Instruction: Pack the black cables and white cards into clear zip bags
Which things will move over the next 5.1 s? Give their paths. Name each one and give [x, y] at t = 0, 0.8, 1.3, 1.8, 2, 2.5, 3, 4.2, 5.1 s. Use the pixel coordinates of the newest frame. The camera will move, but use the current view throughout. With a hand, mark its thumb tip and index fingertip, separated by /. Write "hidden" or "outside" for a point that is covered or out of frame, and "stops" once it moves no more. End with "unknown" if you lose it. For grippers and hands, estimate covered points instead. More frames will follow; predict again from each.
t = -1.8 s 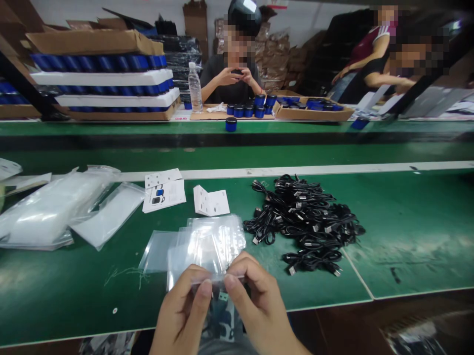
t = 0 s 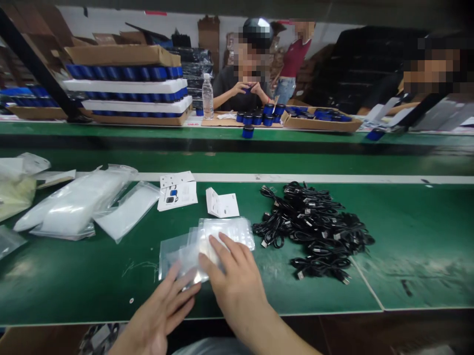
clear zip bag: [196, 258] [222, 265] [225, 259] [226, 257] [224, 258] [225, 261] [224, 263] [204, 259] [190, 258]
left hand: [165, 296]/[189, 259] [217, 287]/[222, 270] [220, 284]/[231, 268] [222, 285]/[231, 267] [222, 283]/[232, 269] [221, 281]/[228, 274] [226, 279]/[228, 277] [206, 272]/[202, 292] [192, 261]/[194, 277]
right hand: [210, 266]/[200, 258] [218, 272]/[224, 289] [224, 266]/[222, 276] [228, 267]/[226, 276] [227, 268]/[225, 279] [228, 270]/[228, 284] [229, 279]/[228, 289] [231, 257]/[228, 267] [221, 195]/[222, 201]

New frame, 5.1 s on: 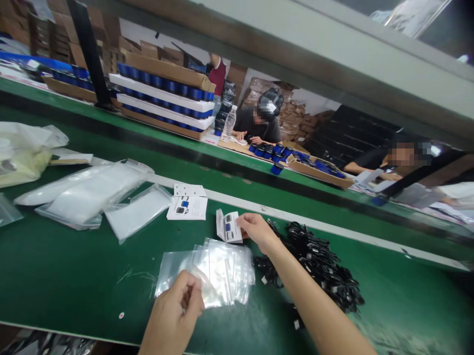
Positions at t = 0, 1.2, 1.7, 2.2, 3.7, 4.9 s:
clear zip bag: [199, 279] [204, 268] [214, 273] [205, 284] [208, 283] [217, 286]
white printed card: [232, 228] [225, 303] [224, 282] [204, 284] [204, 280] [214, 278]
coiled black cable: hidden hidden hidden hidden [226, 298] [232, 307]
left hand: [201, 282]/[199, 301] [203, 277]/[204, 288] [228, 311]/[230, 318] [224, 309]/[222, 319] [222, 306]/[222, 311] [225, 316]/[227, 330]
right hand: [234, 218]/[233, 224] [229, 313]/[222, 303] [242, 305]/[242, 323] [236, 303]/[225, 302] [238, 310]/[232, 316] [247, 330]/[230, 338]

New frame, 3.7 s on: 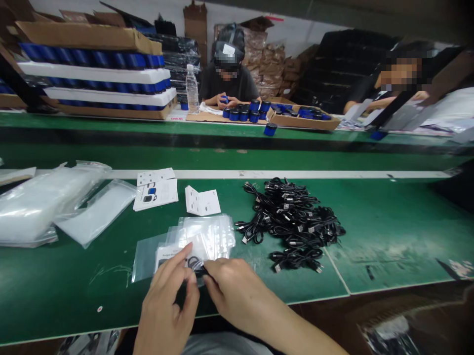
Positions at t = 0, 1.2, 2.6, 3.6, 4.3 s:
clear zip bag: [176, 261] [183, 262] [191, 296] [196, 296] [192, 306]
white printed card: [172, 259] [179, 256] [191, 300] [196, 306] [192, 314]
coiled black cable: [199, 268] [199, 276] [183, 296] [194, 298] [192, 307]
left hand: [193, 277]/[196, 280] [194, 286]/[200, 296] [184, 267]/[183, 263] [184, 266]/[191, 270] [182, 278]/[185, 278]
right hand: [211, 276]/[207, 282] [215, 292]/[198, 303] [208, 271]/[215, 278] [206, 270]/[209, 291] [199, 283]/[194, 296]

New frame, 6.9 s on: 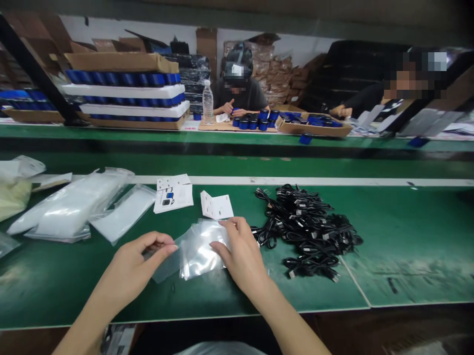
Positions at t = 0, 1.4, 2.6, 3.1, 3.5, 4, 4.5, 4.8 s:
clear zip bag: [170, 258] [202, 270] [191, 265] [190, 263] [174, 258] [178, 246] [189, 247] [195, 252]
white printed card: hidden hidden [212, 206] [218, 205] [227, 273] [196, 294] [206, 289] [215, 272]
left hand: [176, 244]/[171, 246] [206, 277]/[198, 299] [202, 273]/[198, 294] [203, 272]/[199, 291] [187, 258]/[193, 269] [172, 255]/[176, 268] [186, 264]/[188, 270] [208, 275]/[210, 285]
right hand: [215, 245]/[216, 226] [212, 276]/[207, 280] [200, 195]/[215, 190] [207, 197]/[210, 198] [228, 254]/[232, 271] [190, 315]/[203, 279] [216, 294]/[208, 293] [222, 282]/[220, 301]

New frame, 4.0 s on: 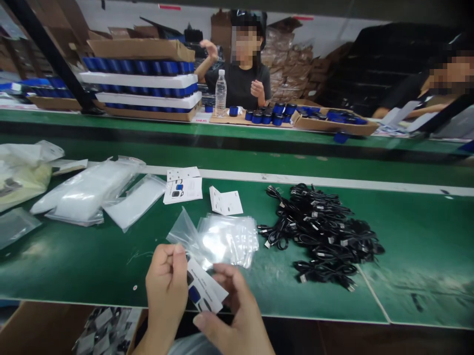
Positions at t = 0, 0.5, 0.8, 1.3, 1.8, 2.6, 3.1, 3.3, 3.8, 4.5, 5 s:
clear zip bag: [187, 240] [198, 242] [203, 247] [195, 261] [204, 248] [204, 249] [203, 248] [203, 247] [201, 249] [201, 251] [203, 254]
white printed card: [203, 289] [213, 285] [223, 269] [194, 261] [202, 247] [202, 247] [202, 247] [202, 247] [200, 248] stops
coiled black cable: hidden hidden hidden [331, 268] [331, 268] [316, 263] [337, 260] [327, 254] [275, 261] [241, 273] [228, 275]
left hand: [180, 248]/[184, 261] [194, 258]/[196, 264] [216, 272]/[217, 282] [219, 289]/[222, 299] [222, 263]/[220, 276] [221, 263]/[217, 276] [221, 263]/[217, 275] [220, 264]/[215, 276] [219, 263]/[216, 278] [219, 264]/[219, 275] [216, 280]/[221, 281]
right hand: [197, 310]/[210, 275] [224, 292]/[216, 291] [230, 280]/[227, 299] [219, 270]/[216, 271] [327, 261]/[317, 257] [309, 260]/[312, 259] [344, 244]/[328, 239] [313, 246]/[314, 245] [264, 265]/[257, 264] [245, 265]/[242, 295] [231, 280]/[222, 286]

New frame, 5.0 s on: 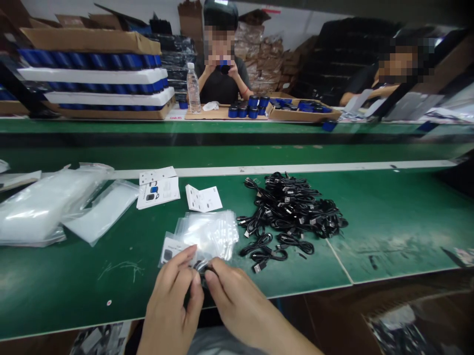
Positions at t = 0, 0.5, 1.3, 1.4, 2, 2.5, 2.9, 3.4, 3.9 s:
clear zip bag: [180, 255] [185, 257] [190, 260] [189, 260] [190, 282] [202, 291] [202, 292] [197, 287] [193, 292]
white printed card: [177, 253] [182, 254] [188, 259] [186, 259] [190, 287] [204, 296] [205, 298] [198, 297] [193, 302]
coiled black cable: [204, 271] [198, 270] [190, 257] [188, 257] [181, 280] [191, 291] [191, 292] [190, 283] [188, 293]
left hand: [195, 278]/[200, 279] [195, 282]/[202, 291] [204, 293]/[214, 304] [205, 296]/[214, 309] [204, 272]/[195, 282] [187, 265]/[190, 267] [185, 264]/[186, 278] [183, 273]/[192, 265] [180, 270]/[194, 279]
right hand: [208, 276]/[201, 283] [214, 288]/[193, 277] [210, 271]/[217, 257] [207, 273]/[211, 265] [209, 277]/[209, 267] [213, 263]/[217, 275] [216, 262]/[218, 274] [200, 273]/[203, 280] [197, 275]/[189, 288]

